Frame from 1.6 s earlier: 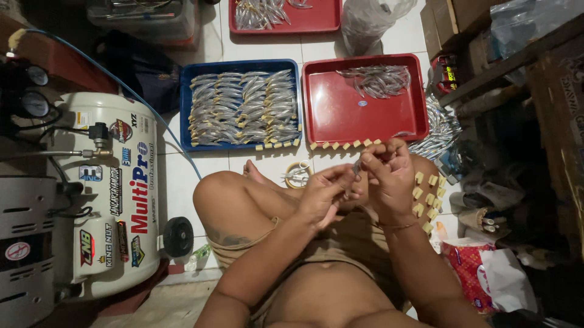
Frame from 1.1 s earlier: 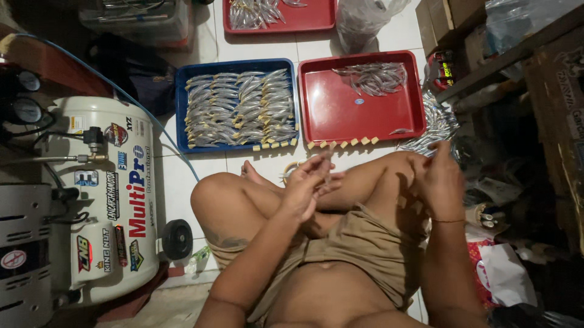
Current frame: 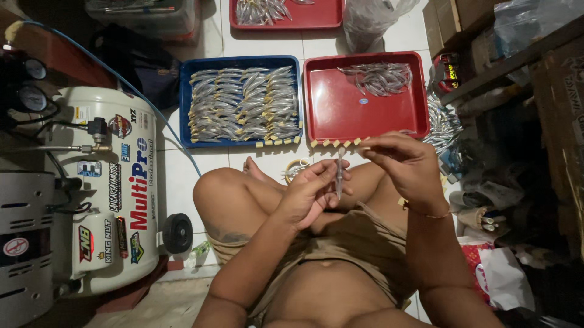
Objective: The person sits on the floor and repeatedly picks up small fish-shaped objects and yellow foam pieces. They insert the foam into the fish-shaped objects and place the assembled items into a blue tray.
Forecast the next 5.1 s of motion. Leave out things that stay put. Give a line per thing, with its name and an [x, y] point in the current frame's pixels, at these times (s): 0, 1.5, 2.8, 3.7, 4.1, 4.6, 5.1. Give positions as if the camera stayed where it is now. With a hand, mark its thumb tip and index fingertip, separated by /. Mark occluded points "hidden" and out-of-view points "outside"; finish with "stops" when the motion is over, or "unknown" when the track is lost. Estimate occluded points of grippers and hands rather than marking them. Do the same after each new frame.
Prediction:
clear fish-shaped lure: [339, 177] [337, 184] [323, 166] [335, 168] [326, 165] stops
small yellow foam piece: [363, 149] [346, 160] [334, 145] [345, 157] [338, 151] stops
left hand: [333, 167]/[346, 163] [338, 170]/[340, 174] [338, 162]/[330, 156] [343, 173]/[338, 165] [328, 164]/[332, 158] stops
right hand: [361, 155]/[362, 140] [346, 162]/[354, 133] [343, 147]/[343, 152] [343, 155]/[355, 134] [329, 156]/[357, 134] [340, 153]/[363, 138] [340, 155]/[366, 144]

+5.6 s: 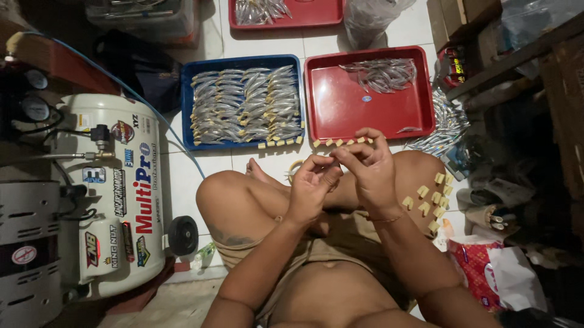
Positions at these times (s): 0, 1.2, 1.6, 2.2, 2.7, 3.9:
clear fish-shaped lure: [328, 165] [325, 180] [328, 183] [326, 172] [328, 166] [200, 98]
small yellow foam piece: [338, 152] [341, 157] [343, 158] [320, 148] [325, 158] hidden
left hand: [337, 170]/[334, 163] [327, 163]/[338, 171] [330, 165]/[340, 173] [316, 151]/[325, 147] [321, 156]/[328, 151] [195, 96]/[194, 94]
right hand: [337, 151]/[358, 133] [350, 141]/[350, 124] [342, 154]/[354, 135] [326, 178]/[335, 161] [329, 168]/[336, 157] [357, 86]/[365, 87]

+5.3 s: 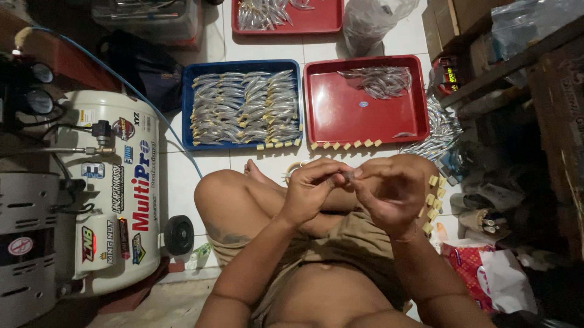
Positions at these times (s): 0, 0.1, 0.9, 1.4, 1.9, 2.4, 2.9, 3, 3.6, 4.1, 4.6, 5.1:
clear fish-shaped lure: [345, 175] [348, 178] [336, 167] [336, 166] [340, 175] [337, 178] [334, 181] [333, 180] [327, 162] [328, 163] [325, 165] [330, 163]
small yellow foam piece: [433, 180] [433, 180] [435, 181] [430, 180] [372, 154] [344, 153] [343, 154] [341, 152] [341, 149] [340, 147] [336, 147] [343, 150]
left hand: [349, 176]/[352, 171] [358, 180]/[359, 172] [335, 169]/[334, 160] [334, 169]/[334, 161] [335, 166]/[347, 163] [335, 168]/[344, 170] [335, 167]/[342, 169] [334, 168]/[339, 167] [331, 161]/[333, 155] [331, 161]/[334, 154] [338, 162]/[333, 156] [338, 167]/[337, 160]
right hand: [351, 182]/[381, 171] [357, 172]/[389, 159] [437, 179]/[446, 167] [434, 181]/[432, 169] [370, 161]/[374, 143] [340, 153]/[341, 146] [339, 153]/[339, 146] [339, 153]/[341, 142] [355, 158]/[362, 131] [348, 161]/[341, 161] [346, 150]/[345, 149] [345, 158]/[367, 125]

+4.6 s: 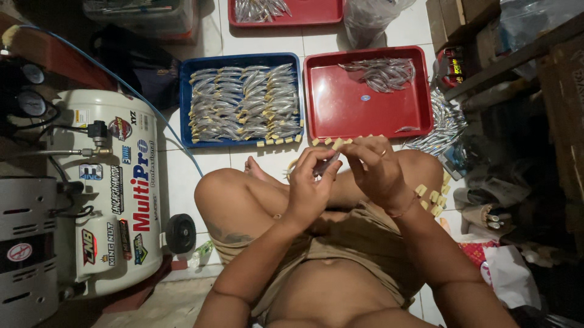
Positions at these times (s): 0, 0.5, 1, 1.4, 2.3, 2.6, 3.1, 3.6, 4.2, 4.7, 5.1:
clear fish-shaped lure: [326, 164] [331, 161] [334, 164] [332, 163] [335, 161] [334, 161] [334, 166] [332, 180] [335, 180] [334, 166] [325, 160]
small yellow foam piece: [337, 145] [344, 148] [346, 150] [345, 147] [347, 146] [346, 145] [346, 144] [343, 158] [350, 156] [334, 150] [322, 144]
left hand: [339, 160]/[334, 154] [338, 165]/[338, 158] [341, 168]/[340, 159] [335, 162]/[337, 154] [338, 163]/[337, 153] [340, 166]/[338, 157] [337, 162]/[338, 154] [332, 162]/[341, 168] [336, 164]/[349, 168] [330, 155]/[339, 156] [327, 148]/[328, 141]
right hand: [346, 148]/[346, 148] [346, 156]/[369, 121] [345, 151]/[363, 123] [337, 156]/[367, 129] [345, 155]/[370, 132] [345, 146]/[366, 127] [345, 151]/[365, 120] [346, 155]/[358, 123] [348, 153]/[362, 119] [332, 170]/[341, 153] [327, 176]/[333, 151]

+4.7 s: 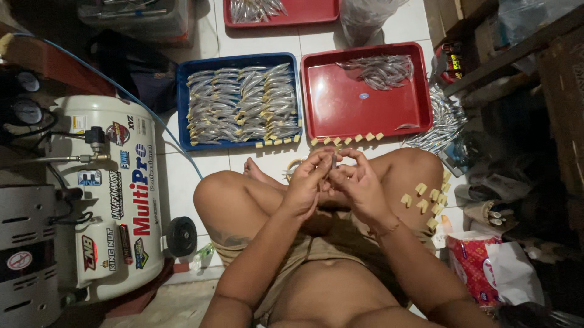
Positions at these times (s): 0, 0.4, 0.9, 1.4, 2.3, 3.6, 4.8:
clear fish-shaped lure: [332, 168] [322, 162] [205, 82] [199, 99] hidden hidden hidden
clear fish-shaped lure: hidden hidden hidden [366, 87] [329, 146] [341, 171] [322, 170]
small yellow foam piece: [332, 151] [319, 145] hidden hidden hidden hidden hidden
left hand: [328, 157]/[337, 158] [324, 150]/[325, 143] [207, 83]/[209, 81] [189, 97]/[189, 96] [331, 145]/[331, 132] [337, 166]/[341, 158] [318, 165]/[326, 158]
right hand: [330, 172]/[339, 154] [325, 178]/[331, 152] [357, 90]/[362, 74] [373, 89]/[377, 89] [338, 144]/[342, 137] [353, 149]/[366, 136] [450, 177]/[458, 166]

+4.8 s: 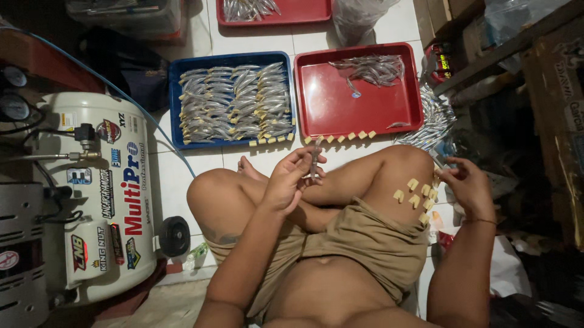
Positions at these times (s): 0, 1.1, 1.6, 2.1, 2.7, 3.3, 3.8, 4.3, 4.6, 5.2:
clear fish-shaped lure: [314, 162] [332, 180] [332, 177] [326, 177] [323, 179] [314, 160] stops
small yellow foam piece: [437, 171] [370, 171] [338, 156] [331, 152] [333, 149] [324, 142] [323, 140] [323, 140] stops
left hand: [310, 157]/[318, 151] [328, 175]/[336, 173] [329, 167]/[337, 163] [325, 167]/[333, 164] [324, 164]/[331, 162] [317, 156]/[321, 150] [318, 152]/[321, 148] [326, 158]/[323, 153] [323, 156]/[323, 152] [328, 158]/[325, 151]
right hand: [438, 171]/[445, 160] [374, 174]/[374, 168] [339, 156]/[342, 150] [330, 151]/[330, 144] [324, 155]/[326, 122] [331, 156]/[339, 139] [337, 149]/[330, 151] [331, 141]/[331, 146] [343, 137]/[363, 120] [330, 142]/[348, 123]

